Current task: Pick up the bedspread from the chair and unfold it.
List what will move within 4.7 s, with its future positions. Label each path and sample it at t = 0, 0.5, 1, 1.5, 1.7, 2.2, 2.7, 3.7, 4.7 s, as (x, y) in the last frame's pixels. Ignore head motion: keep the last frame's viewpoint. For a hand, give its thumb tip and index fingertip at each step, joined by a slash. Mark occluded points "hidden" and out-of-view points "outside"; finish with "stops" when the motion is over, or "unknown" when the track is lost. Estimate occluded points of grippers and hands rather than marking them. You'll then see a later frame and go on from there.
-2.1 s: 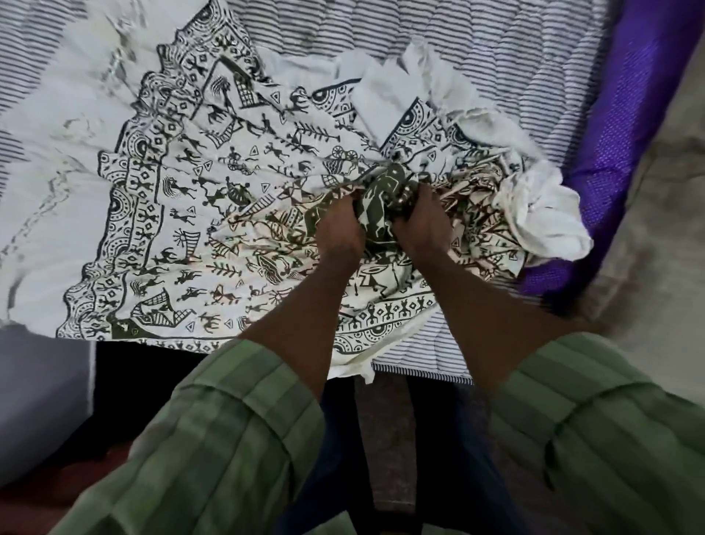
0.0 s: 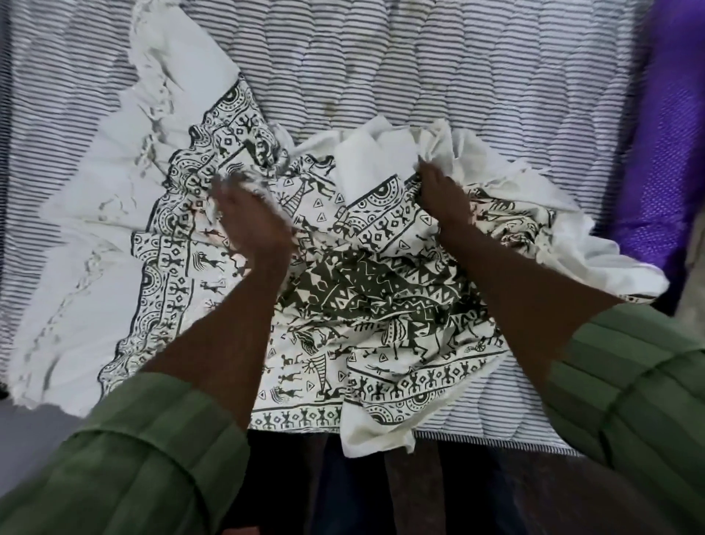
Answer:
white bedspread with green print: (352, 281) (358, 282) (382, 288) (387, 269) (383, 266) (377, 274) (341, 284) (257, 278) (223, 258)
left hand: (258, 202)/(235, 187) (303, 232)/(308, 232) (376, 225)/(369, 206) (285, 185)/(278, 181) (318, 185)/(299, 161) (299, 180)/(288, 168) (287, 184)/(287, 175) (119, 152)/(117, 150) (41, 141)/(48, 142)
right hand: (420, 190)/(424, 164) (525, 169)/(553, 168) (435, 218)/(431, 193) (531, 174)/(572, 171) (488, 177)/(500, 141) (487, 208)/(526, 186) (335, 178)/(335, 161) (150, 133)/(148, 119) (61, 82)/(76, 77)

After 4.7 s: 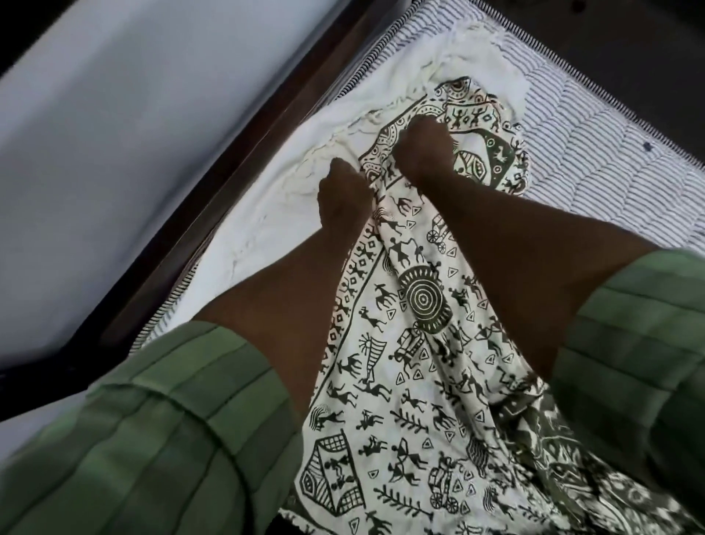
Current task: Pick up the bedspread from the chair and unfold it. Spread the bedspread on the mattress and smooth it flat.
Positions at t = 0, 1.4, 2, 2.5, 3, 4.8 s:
white bedspread with green print: (452, 375) (352, 364) (367, 392) (362, 411) (323, 346) (378, 345)
left hand: (352, 177)/(351, 177) (61, 429)/(49, 419) (165, 394)/(180, 389) (151, 375)/(158, 357) (147, 384)/(171, 369) (151, 382)/(162, 378)
right hand: (407, 142)/(412, 141) (150, 366)/(127, 351) (140, 335)/(155, 300) (142, 323)/(172, 295) (124, 391)/(133, 328) (167, 396)/(148, 354)

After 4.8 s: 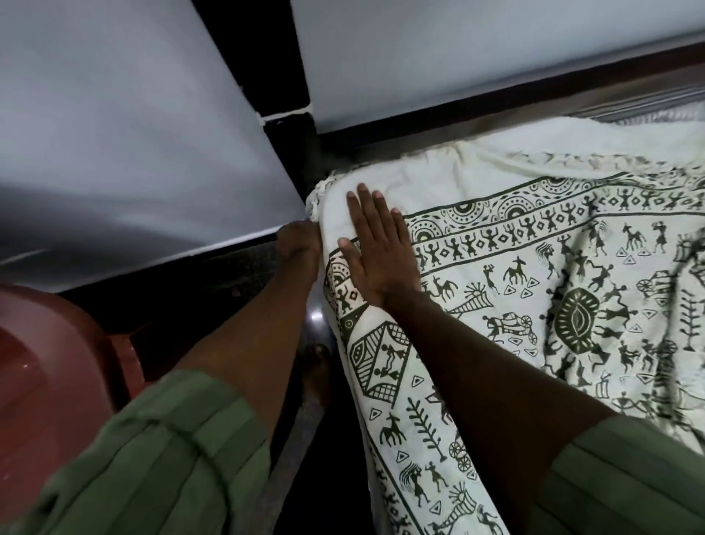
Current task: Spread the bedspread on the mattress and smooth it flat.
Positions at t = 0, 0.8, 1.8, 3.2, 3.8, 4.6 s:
white bedspread with green print: (551, 336) (542, 385) (565, 359) (613, 356) (629, 365) (620, 355)
left hand: (303, 222)/(304, 226) (502, 174)/(520, 122) (564, 159)/(569, 112) (690, 138)/(685, 87) outside outside
right hand: (346, 238)/(361, 194) (518, 183)/(545, 139) (585, 134)/(625, 103) outside outside outside

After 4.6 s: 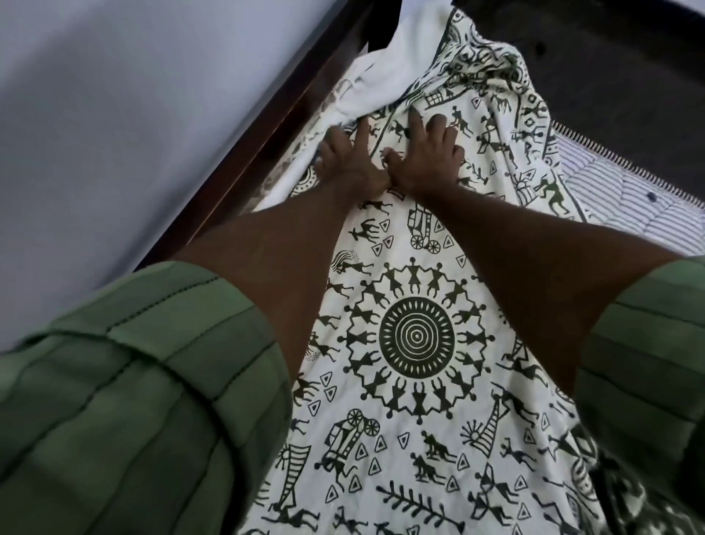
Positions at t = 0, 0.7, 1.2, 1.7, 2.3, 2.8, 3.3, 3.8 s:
white bedspread with green print: (463, 386) (510, 434) outside outside outside outside outside outside
left hand: (383, 167)/(356, 118) (354, 352)/(341, 323) outside outside outside outside outside outside
right hand: (387, 149)/(417, 114) (368, 346)/(387, 300) outside outside outside outside outside outside

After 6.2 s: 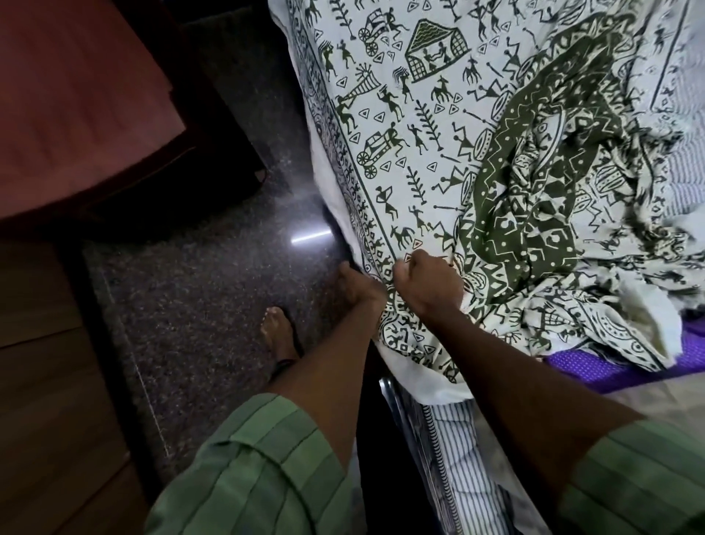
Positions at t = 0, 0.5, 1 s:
white bedspread with green print: (518, 171) (534, 132) (510, 24)
left hand: (371, 270)/(352, 269) (351, 183)/(351, 179) outside
right hand: (402, 259)/(414, 268) (381, 200)/(389, 191) (323, 2)/outside

